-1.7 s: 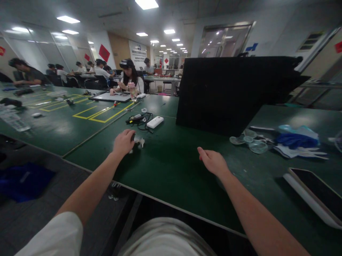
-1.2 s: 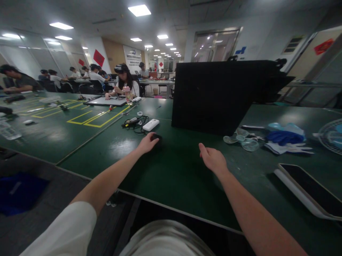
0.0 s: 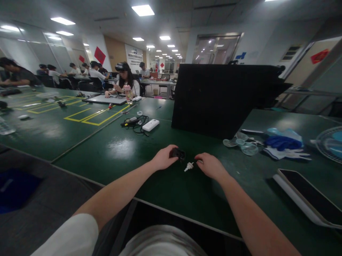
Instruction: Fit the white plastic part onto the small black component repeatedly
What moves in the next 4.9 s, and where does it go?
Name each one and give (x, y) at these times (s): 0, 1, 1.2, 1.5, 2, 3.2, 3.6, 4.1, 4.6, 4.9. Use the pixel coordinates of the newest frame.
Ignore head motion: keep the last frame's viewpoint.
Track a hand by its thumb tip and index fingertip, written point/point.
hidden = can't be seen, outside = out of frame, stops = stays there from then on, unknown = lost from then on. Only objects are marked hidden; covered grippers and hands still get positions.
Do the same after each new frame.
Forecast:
small black gearbox housing: (177, 154) (180, 158) (178, 157) (178, 157) (177, 158) (144, 144) (130, 146) (135, 135) (202, 161) (196, 153)
white plastic gear shaft: (189, 167) (189, 167) (189, 171) (191, 165) (188, 160) (152, 144) (133, 146) (196, 165) stops
small white plastic disc gear: hidden (182, 159) (181, 158) (180, 157) (180, 159) hidden hidden hidden hidden (190, 168)
left hand: (177, 158)/(178, 148) (181, 164)/(181, 152) (178, 162)/(180, 152) (177, 162)/(181, 153) (180, 164)/(182, 154) (145, 149)/(146, 141) (125, 145)/(132, 139) (138, 136)/(135, 132) (204, 165)/(202, 155) (195, 156)/(194, 147)
right hand: (198, 162)/(195, 159) (193, 162)/(189, 162) (191, 171)/(187, 170) (193, 166)/(189, 166) (187, 158)/(186, 158) (195, 149)/(198, 164) (195, 149)/(197, 164) (195, 149)/(197, 163) (215, 142)/(208, 155) (211, 143)/(205, 154)

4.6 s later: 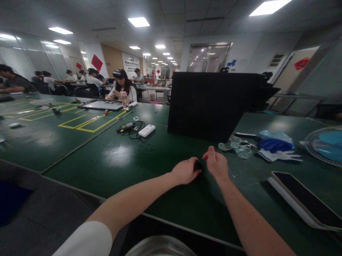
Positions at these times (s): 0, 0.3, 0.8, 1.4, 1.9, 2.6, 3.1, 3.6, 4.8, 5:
small black gearbox housing: (198, 166) (191, 158) (168, 160) (171, 165) (174, 166) (173, 165) (173, 165) (172, 165) (118, 142) (137, 141)
white plastic gear shaft: (191, 170) (191, 170) (191, 170) (191, 171) (190, 171) (183, 164) (182, 167) (181, 168) (186, 172) (186, 172)
small white plastic disc gear: hidden (186, 173) (184, 168) (179, 167) (175, 166) (175, 166) (176, 167) (175, 167) (126, 154) (126, 154)
left hand: (200, 170)/(197, 160) (191, 161)/(189, 152) (170, 164)/(171, 154) (176, 173)/(178, 163) (175, 171)/(176, 161) (175, 171)/(176, 161) (176, 172)/(177, 162) (176, 171)/(177, 162) (122, 144)/(119, 138) (139, 142)/(135, 139)
right hand: (209, 147)/(203, 160) (205, 148)/(200, 158) (184, 169)/(181, 165) (179, 168)/(175, 169) (194, 174)/(190, 171) (184, 165)/(182, 166) (180, 167)/(182, 171) (189, 155)/(194, 171) (190, 154)/(193, 169) (192, 152)/(194, 168)

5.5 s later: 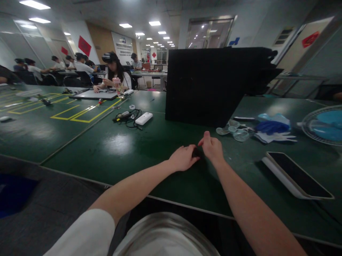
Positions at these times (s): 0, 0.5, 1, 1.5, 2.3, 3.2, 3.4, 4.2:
small black gearbox housing: (197, 151) (172, 139) (167, 145) (168, 146) (171, 147) (173, 150) (171, 148) (171, 147)
white plastic gear shaft: (184, 155) (184, 155) (184, 155) hidden hidden hidden (198, 151) (187, 146)
small white plastic disc gear: (125, 143) (125, 143) (179, 158) (176, 153) (178, 147) (176, 152) (173, 148) (173, 149)
left hand: (199, 157)/(196, 147) (174, 143)/(173, 134) (166, 147)/(168, 138) (167, 149)/(169, 139) (171, 153)/(174, 143) (173, 156)/(176, 145) (172, 153)/(173, 142) (172, 152)/(173, 142)
right hand: (206, 131)/(200, 146) (192, 140)/(192, 145) (180, 159)/(178, 159) (178, 155)/(176, 155) (179, 149)/(176, 147) (184, 145)/(184, 143) (194, 152)/(191, 141) (189, 148)/(183, 144)

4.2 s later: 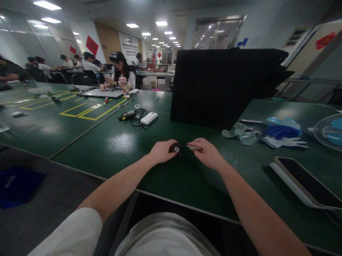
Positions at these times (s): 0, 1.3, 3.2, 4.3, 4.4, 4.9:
small black gearbox housing: (176, 148) (176, 150) hidden (173, 142) (174, 144) (175, 146)
white plastic gear shaft: (193, 147) (185, 152) hidden (186, 156) stops
right hand: (194, 150)/(188, 145) (194, 139)/(194, 146) (194, 141)/(197, 155) (185, 156)/(184, 153) (186, 156)/(185, 152) (185, 153)/(191, 150)

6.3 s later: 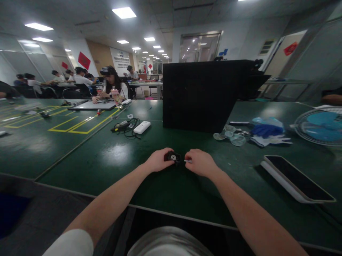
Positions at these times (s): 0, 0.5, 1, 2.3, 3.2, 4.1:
small black gearbox housing: (172, 156) (171, 156) (170, 157) (131, 145) (155, 145) (178, 147)
white plastic gear shaft: (188, 161) (177, 155) (176, 158) (135, 146) hidden (186, 162)
small white plastic disc gear: (174, 157) (173, 157) (173, 158) hidden hidden (175, 164)
left hand: (173, 162)/(174, 152) (173, 163)/(173, 153) (173, 162)/(174, 152) (130, 148)/(136, 140) (159, 147)/(156, 140) (183, 147)/(181, 141)
right hand: (187, 161)/(187, 161) (181, 152)/(180, 153) (180, 156)/(183, 160) (182, 150)/(186, 162) (189, 144)/(191, 156) (189, 144)/(190, 154)

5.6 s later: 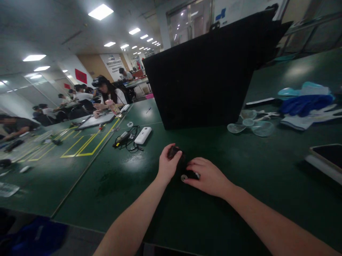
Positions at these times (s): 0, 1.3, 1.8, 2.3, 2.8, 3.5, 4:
small black gearbox housing: (176, 154) (169, 163) (174, 171) stops
white plastic gear shaft: (197, 175) (197, 175) (197, 175) (197, 175) (187, 170) (182, 172) (183, 172)
small white plastic disc gear: (184, 177) (182, 170) (179, 171) stops
left hand: (181, 152)/(175, 144) (174, 171)/(172, 157) (181, 179)/(180, 163) (178, 176)/(176, 163) (177, 175)/(175, 163) (179, 177)/(176, 163) (180, 177)/(177, 164)
right hand: (186, 180)/(185, 171) (185, 175)/(181, 174) (183, 177)/(179, 177) (196, 170)/(205, 166) (190, 172)/(188, 169) (186, 172)/(184, 169) (184, 167)/(196, 177)

